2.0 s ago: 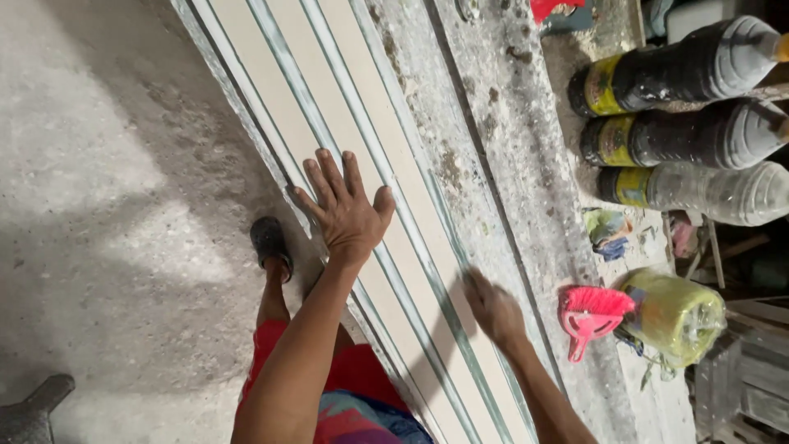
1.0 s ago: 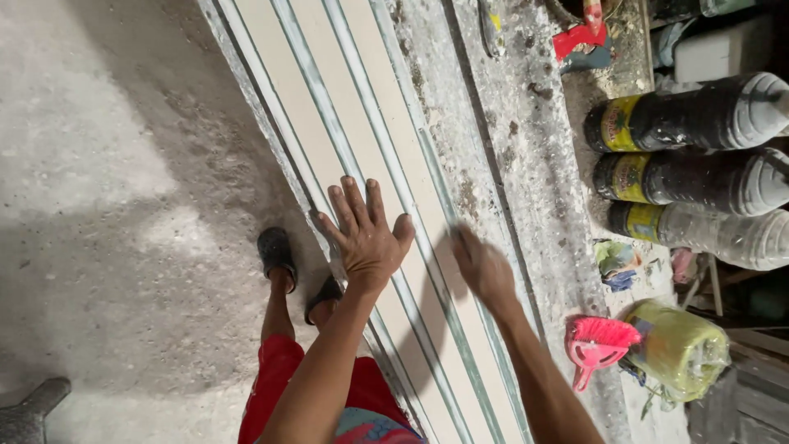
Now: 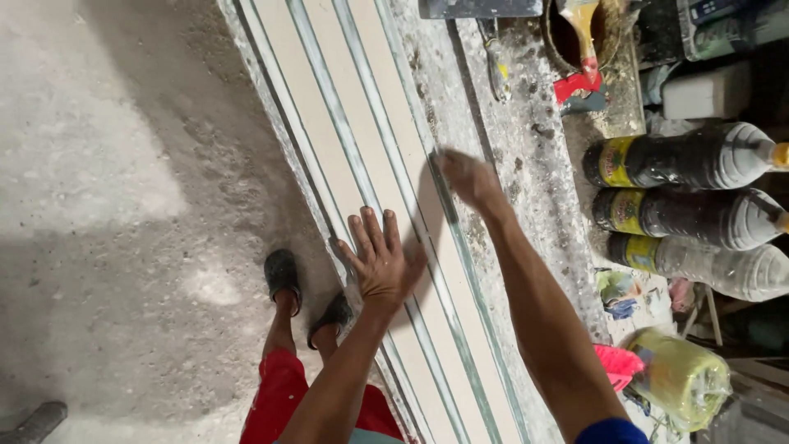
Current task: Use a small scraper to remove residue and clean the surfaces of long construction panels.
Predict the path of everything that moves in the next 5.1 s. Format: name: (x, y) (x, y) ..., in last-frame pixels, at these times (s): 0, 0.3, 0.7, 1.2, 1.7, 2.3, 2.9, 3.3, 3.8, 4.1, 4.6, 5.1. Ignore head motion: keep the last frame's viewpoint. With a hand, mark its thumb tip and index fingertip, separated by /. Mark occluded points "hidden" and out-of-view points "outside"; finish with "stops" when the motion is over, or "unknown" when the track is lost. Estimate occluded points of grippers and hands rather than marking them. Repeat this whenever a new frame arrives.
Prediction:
small metal scraper: (444, 187) (487, 299) (430, 152) (429, 141) (432, 155) (429, 132) (396, 37) (433, 143) (421, 99) (388, 2) (382, 0) outside
left hand: (420, 245)/(388, 210) (398, 187)/(375, 146) (387, 146)/(356, 102) (387, 144)/(357, 99) (386, 143)/(355, 97) (385, 140)/(354, 96) (386, 145)/(356, 93) (362, 83)/(357, 28) outside outside outside outside
right hand: (447, 167)/(444, 156) (480, 278)/(478, 269) (433, 138)/(429, 134) (421, 136)/(429, 130) (416, 150)/(425, 143) (411, 130)/(421, 125) (383, 40)/(394, 38) (418, 137)/(428, 130) (401, 90)/(411, 85) (370, 8)/(385, 10) (367, 4)/(379, 8) outside

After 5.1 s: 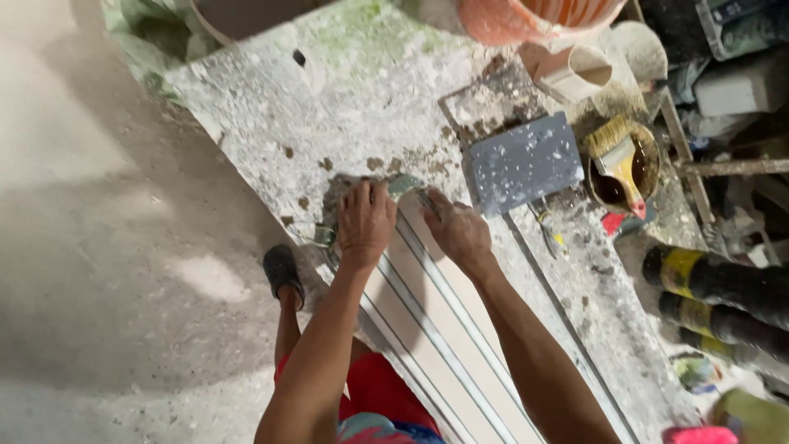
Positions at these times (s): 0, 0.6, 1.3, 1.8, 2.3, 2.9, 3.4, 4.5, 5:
small metal scraper: (430, 205) (427, 184) (434, 198) (527, 333) (461, 229) outside outside outside outside
left hand: (385, 188)/(382, 183) (388, 185)/(384, 181) (394, 185)/(392, 180) (397, 188)/(399, 181) (406, 186)/(404, 180) (479, 332)/(492, 304) (381, 230)/(389, 183) outside outside
right hand: (424, 213)/(431, 195) (420, 195)/(426, 184) (442, 199)/(441, 201) (528, 338)/(523, 326) (455, 228)/(453, 220) outside outside outside outside

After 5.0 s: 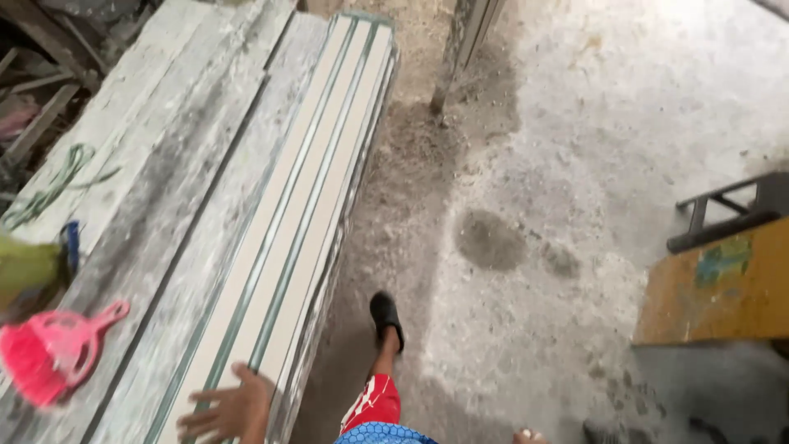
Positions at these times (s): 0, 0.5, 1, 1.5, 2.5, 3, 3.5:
small metal scraper: (524, 437) (496, 249) (436, 112) (400, 29) (321, 54) (307, 83) (305, 102)
left hand: (234, 365)/(191, 401) (280, 240)/(245, 266) (332, 130)/(302, 141) (336, 121)/(304, 123) (345, 97)/(325, 137) (350, 97)/(325, 135) (350, 93)/(326, 130)
right hand: (424, 409)/(416, 403) (459, 237)/(457, 252) (436, 110)/(433, 115) (402, 31)/(397, 29) (327, 49)/(318, 61) (315, 77)/(308, 87) (313, 92)/(307, 104)

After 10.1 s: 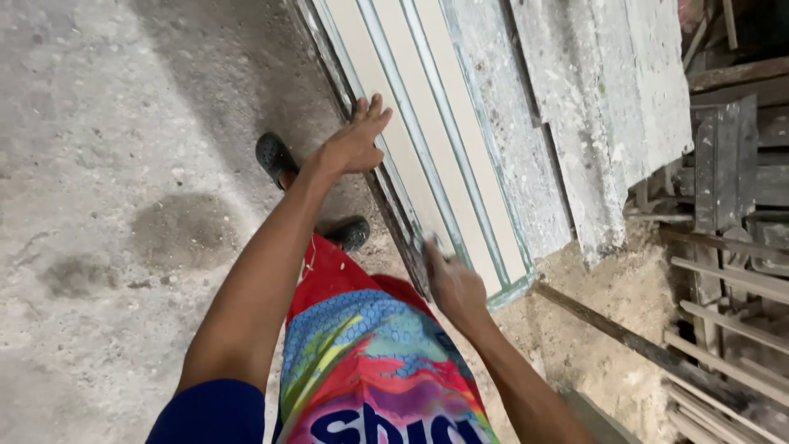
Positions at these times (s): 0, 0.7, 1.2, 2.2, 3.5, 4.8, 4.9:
small metal scraper: (430, 248) (395, 190) (404, 187) (373, 139) (352, 104) (317, 12) (331, 47)
left hand: (379, 153)/(388, 106) (373, 160)/(390, 114) (369, 158)/(389, 114) (347, 107)/(365, 72) (310, 48)/outside (288, 15)/outside (290, 14)/outside
right hand: (428, 268)/(423, 244) (395, 223)/(389, 188) (397, 204)/(393, 180) (361, 155)/(361, 133) (344, 121)/(341, 96) (309, 33)/(308, 12) (326, 71)/(328, 51)

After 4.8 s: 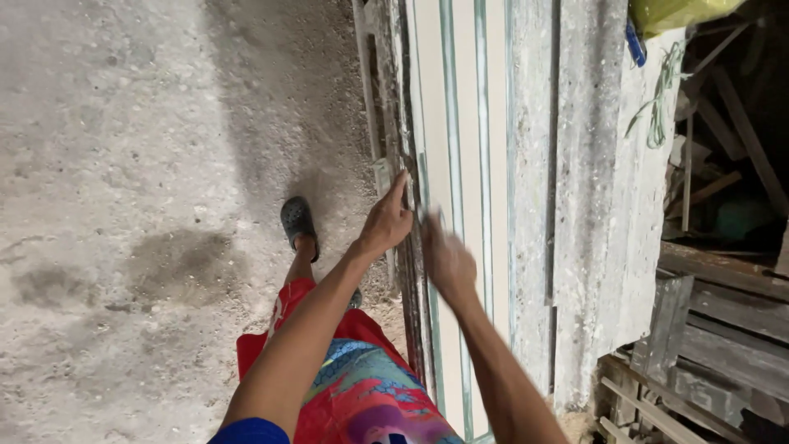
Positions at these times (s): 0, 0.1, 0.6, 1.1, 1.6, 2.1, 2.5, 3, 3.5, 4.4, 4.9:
small metal scraper: (433, 220) (434, 246) (432, 236) (432, 195) (426, 176) (427, 154) (428, 136) (436, 277) (460, 421) (477, 391) (472, 374)
left hand: (406, 208)/(405, 166) (408, 207)/(405, 168) (403, 210)/(404, 167) (405, 210)/(408, 166) (407, 208)/(406, 164) (374, 186)/(412, 155) (404, 190)/(415, 159) (399, 209)/(396, 172) (458, 275)/(443, 228) (466, 295)/(446, 241) (462, 298)/(443, 241)
right hand: (423, 235)/(423, 212) (427, 266)/(429, 244) (425, 258)/(427, 234) (421, 209)/(422, 196) (418, 189)/(419, 176) (418, 170)/(420, 147) (421, 148)/(419, 131) (429, 294)/(429, 270) (458, 435)/(463, 417) (471, 407)/(472, 387) (467, 388)/(466, 366)

